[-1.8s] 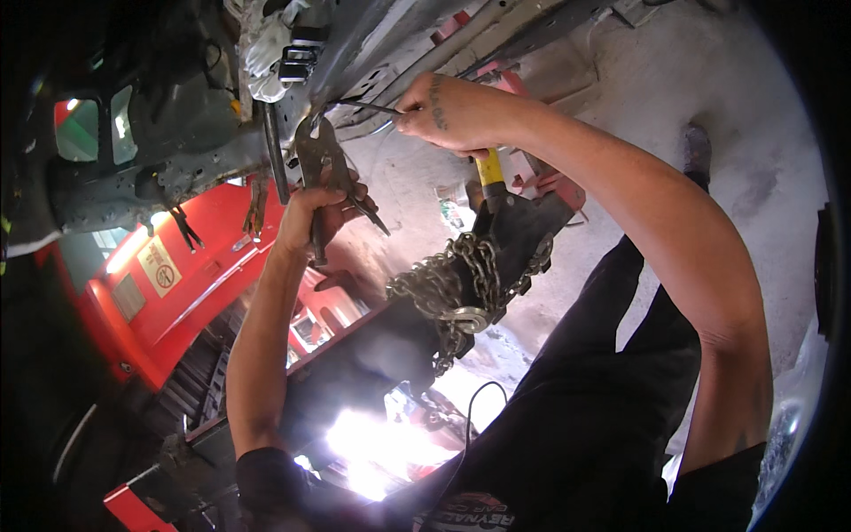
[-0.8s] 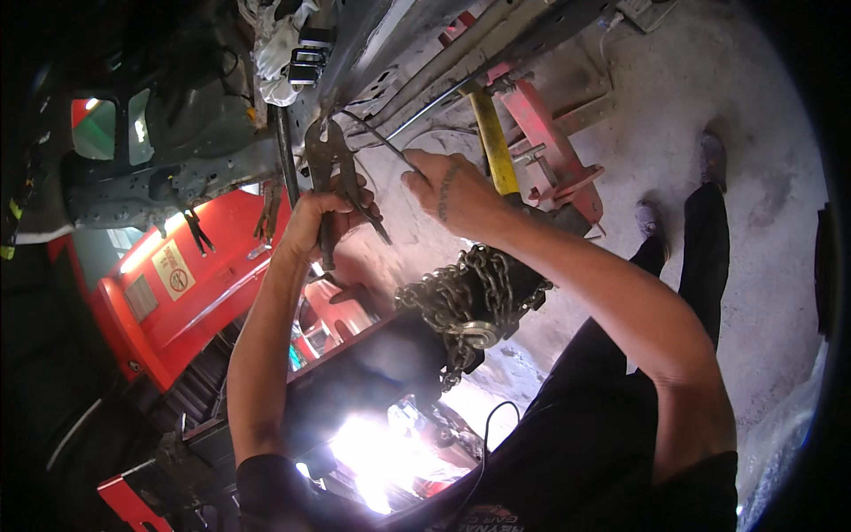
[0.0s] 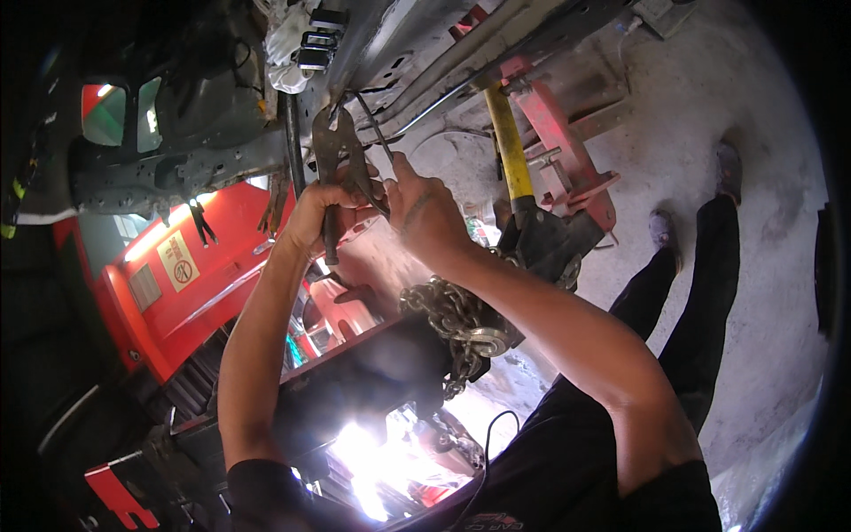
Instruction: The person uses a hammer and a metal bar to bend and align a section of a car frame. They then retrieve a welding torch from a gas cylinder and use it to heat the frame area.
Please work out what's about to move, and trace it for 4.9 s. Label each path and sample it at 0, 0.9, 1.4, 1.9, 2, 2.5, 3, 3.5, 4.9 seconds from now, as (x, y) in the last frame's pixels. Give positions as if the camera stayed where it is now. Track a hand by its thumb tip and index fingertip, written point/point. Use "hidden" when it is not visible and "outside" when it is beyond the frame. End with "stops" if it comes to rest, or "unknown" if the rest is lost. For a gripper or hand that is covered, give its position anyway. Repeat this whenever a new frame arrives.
long screwdriver with dark handle: (386, 146) (413, 100) (414, 98) (415, 97) (415, 96) (409, 105) (403, 196) (615, 286) (788, 249)
left hand: (351, 199)/(371, 172) (348, 197)/(372, 175) (353, 187)/(371, 177) (349, 186)/(357, 171) (349, 186)/(356, 173) (350, 175)/(349, 181) (353, 177)/(348, 179) (355, 177)/(351, 185) (336, 186)/(318, 180)
right hand: (392, 189)/(400, 164) (429, 113)/(456, 128) (434, 113)/(461, 128) (425, 114)/(447, 121) (426, 115)/(448, 121) (422, 126)/(432, 133) (414, 227)/(418, 216) (612, 299)/(612, 295) (789, 275)/(789, 258)

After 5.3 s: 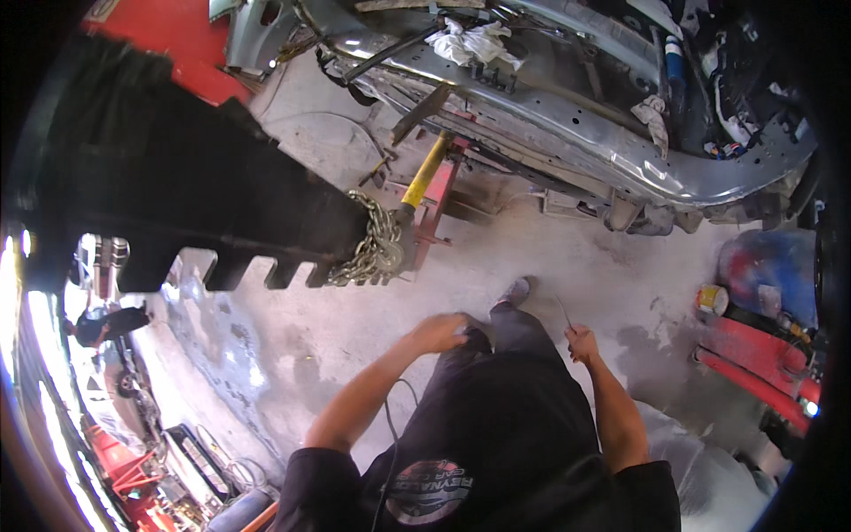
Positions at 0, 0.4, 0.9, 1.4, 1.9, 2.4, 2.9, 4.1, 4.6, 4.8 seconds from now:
long screwdriver with dark handle: (569, 326) (563, 330) (543, 346) (548, 328) (578, 213) (588, 129) (582, 124) (577, 126) stops
left hand: (463, 337)/(463, 318) (390, 382)/(391, 383) (410, 364)/(414, 362) (398, 380)/(401, 379) (402, 364)/(405, 363) (426, 358)/(429, 357) (446, 360)/(449, 360) (480, 164)/(474, 164) (479, 77)/(475, 73) (480, 78)/(478, 72)
right hand: (567, 330)/(567, 335) (559, 336)/(562, 342) (542, 358)/(548, 360) (549, 335)/(553, 331) (575, 222)/(581, 215) (593, 142)/(595, 128) (587, 137)/(587, 122) (583, 140)/(586, 129) stops

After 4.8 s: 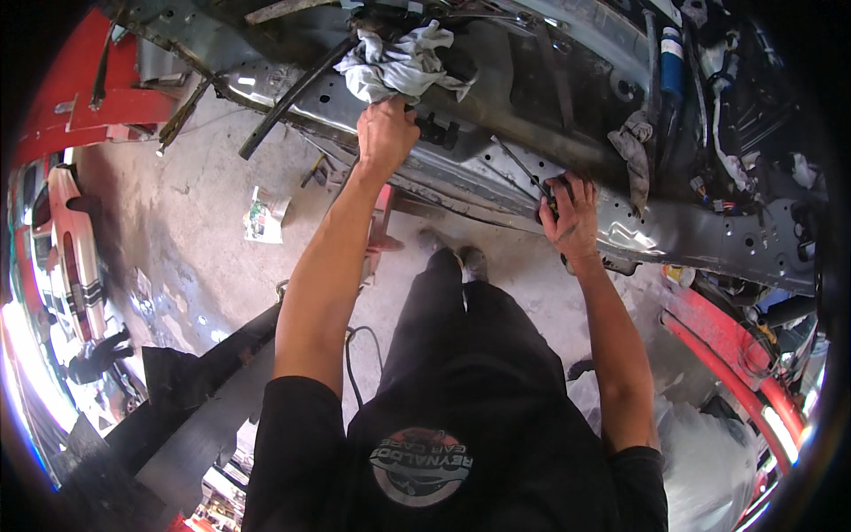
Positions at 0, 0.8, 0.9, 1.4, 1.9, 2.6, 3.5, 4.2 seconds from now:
long screwdriver with dark handle: (537, 182) (540, 179) (542, 179) (549, 173) (571, 149) (564, 139) hidden hidden
left hand: (413, 114)/(410, 102) (476, 236)/(480, 218) (484, 262)/(486, 250) (429, 285)/(426, 277) (418, 341)/(412, 332) (422, 373)/(425, 371) (435, 381)/(437, 377) (388, 406)/(391, 400)
right hand: (547, 201)/(553, 182) (550, 201)/(554, 182) (551, 201)/(555, 182) (550, 189)/(556, 176) (572, 171)/(577, 156) (568, 152)/(569, 132) (557, 158)/(556, 135) (466, 258)/(456, 236)

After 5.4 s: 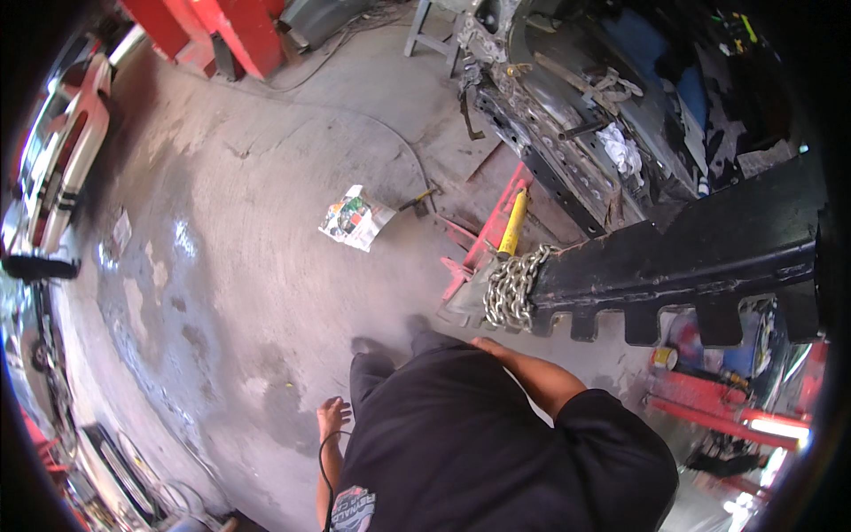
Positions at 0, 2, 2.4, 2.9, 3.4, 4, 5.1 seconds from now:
left hand: (339, 399)/(341, 397) (289, 153)/(292, 158) (298, 123)/(298, 127) (302, 132)/(301, 136) (305, 33)/(311, 48) (106, 24)/(111, 28) outside
right hand: (469, 343)/(466, 354) (382, 297)/(382, 298) (309, 242)/(313, 247) (307, 251)/(309, 252) (306, 280)/(308, 280) (302, 286)/(304, 286) (293, 255)/(295, 256)

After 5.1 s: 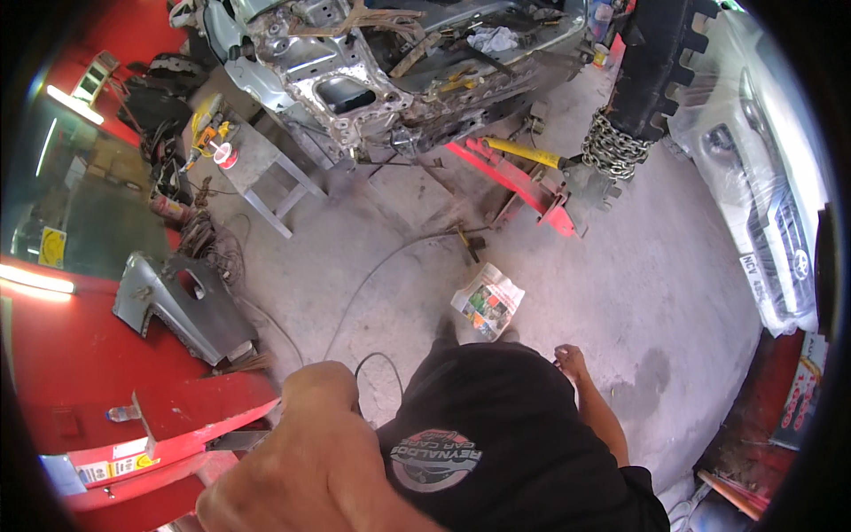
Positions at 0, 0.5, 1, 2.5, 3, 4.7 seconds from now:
left hand: outside (254, 432)/(270, 430) (402, 292)/(399, 283) (404, 327)/(403, 332) (402, 325)/(401, 331) (400, 327)/(399, 326)
right hand: (557, 352)/(554, 351) (544, 368)/(541, 367) (530, 379)/(531, 377) (532, 374)/(532, 372) (528, 375)/(528, 373) (526, 375)/(525, 376)

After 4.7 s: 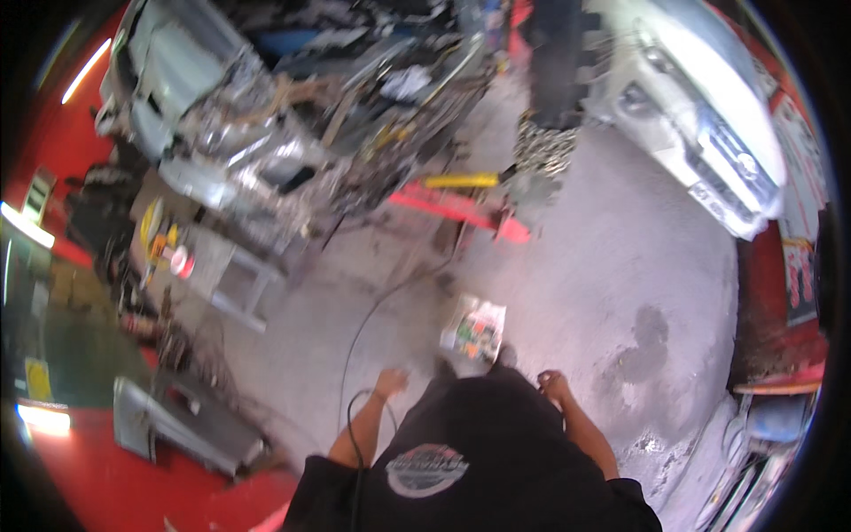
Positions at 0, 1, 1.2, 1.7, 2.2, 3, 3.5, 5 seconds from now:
left hand: (407, 382)/(405, 381) (424, 396)/(423, 396) (422, 389)/(421, 391) (438, 384)/(436, 386) (480, 398)/(476, 398) (495, 404)/(490, 405) (499, 394)/(494, 395) (596, 381)/(590, 379)
right hand: (541, 380)/(540, 381) (546, 392)/(546, 392) (548, 399)/(546, 400) (561, 409)/(560, 411) (586, 426)/(584, 428) (589, 430)/(587, 432) (594, 426)/(593, 426) (590, 480)/(588, 477)

